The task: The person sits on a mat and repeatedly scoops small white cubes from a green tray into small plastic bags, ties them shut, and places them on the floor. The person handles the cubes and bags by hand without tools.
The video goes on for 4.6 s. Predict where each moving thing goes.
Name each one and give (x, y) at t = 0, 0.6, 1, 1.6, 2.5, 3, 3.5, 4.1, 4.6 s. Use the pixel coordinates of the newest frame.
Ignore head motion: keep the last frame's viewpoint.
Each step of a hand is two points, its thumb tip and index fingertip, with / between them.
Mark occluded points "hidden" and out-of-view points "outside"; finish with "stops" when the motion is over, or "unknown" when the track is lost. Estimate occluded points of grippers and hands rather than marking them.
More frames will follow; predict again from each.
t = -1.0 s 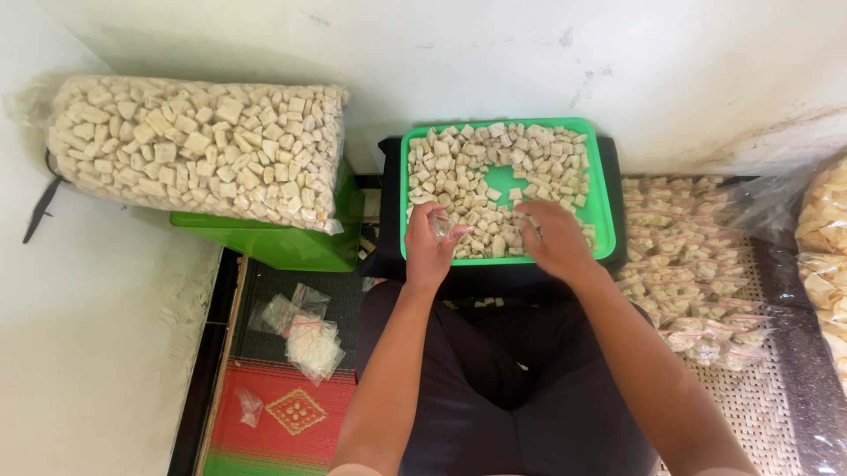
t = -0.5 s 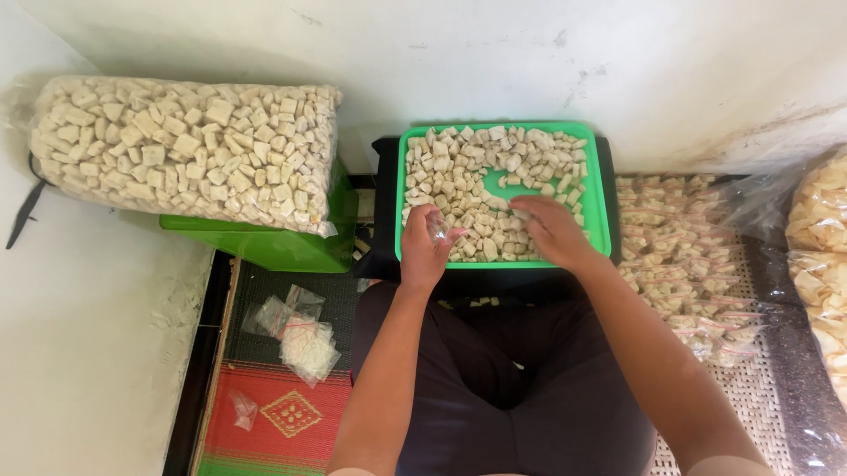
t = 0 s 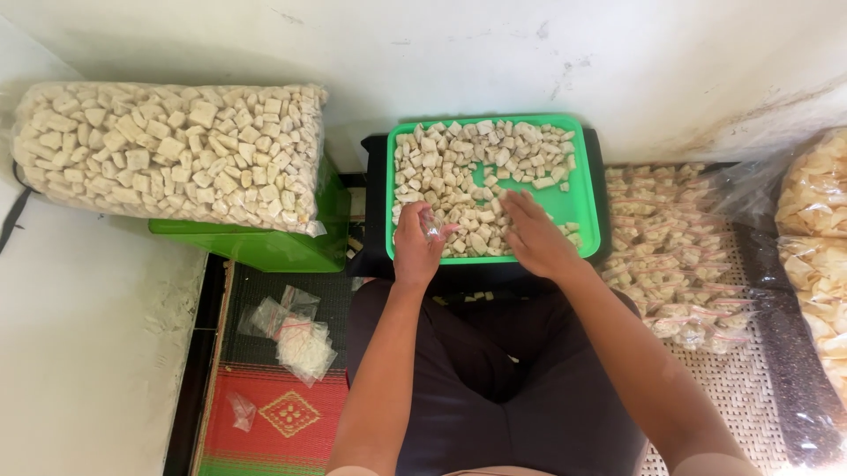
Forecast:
small clear plastic bag: (430, 225) (450, 225) (454, 224) (451, 219) (453, 221) stops
left hand: (459, 227)/(428, 208) (477, 232)/(450, 209) (472, 229)/(451, 209) (461, 233)/(452, 209) (471, 234)/(448, 207) stops
right hand: (511, 235)/(503, 203) (480, 242)/(477, 226) (488, 233)/(485, 221) (449, 231)/(448, 228) (480, 223)/(476, 219) (465, 212)/(465, 228) (502, 239)/(501, 229) (487, 242)/(485, 234) (483, 238)/(485, 231)

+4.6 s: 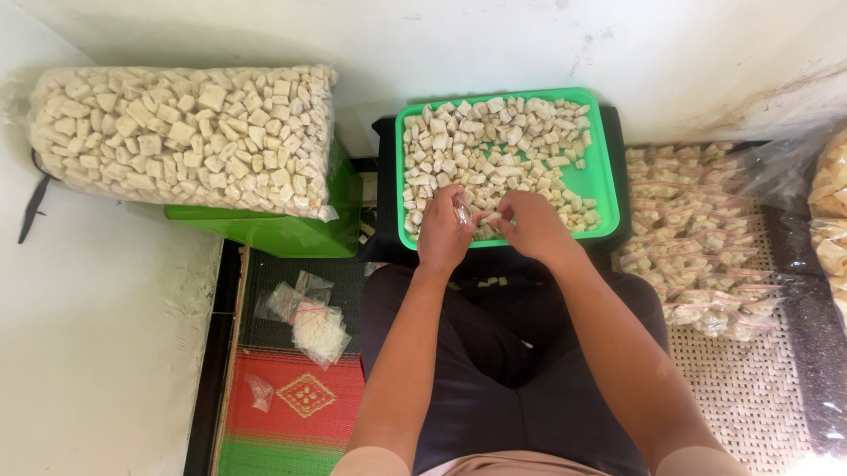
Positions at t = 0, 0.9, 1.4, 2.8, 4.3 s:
small clear plastic bag: (462, 210) (460, 210) (459, 208) (481, 198) (466, 205)
left hand: (488, 217)/(459, 192) (487, 213)/(457, 190) (471, 217)/(458, 193) (466, 198)/(471, 193) (482, 221)/(467, 186)
right hand: (497, 221)/(499, 214) (490, 221)/(486, 214) (460, 208)/(460, 223) (487, 188)/(488, 193) (472, 202)/(476, 200)

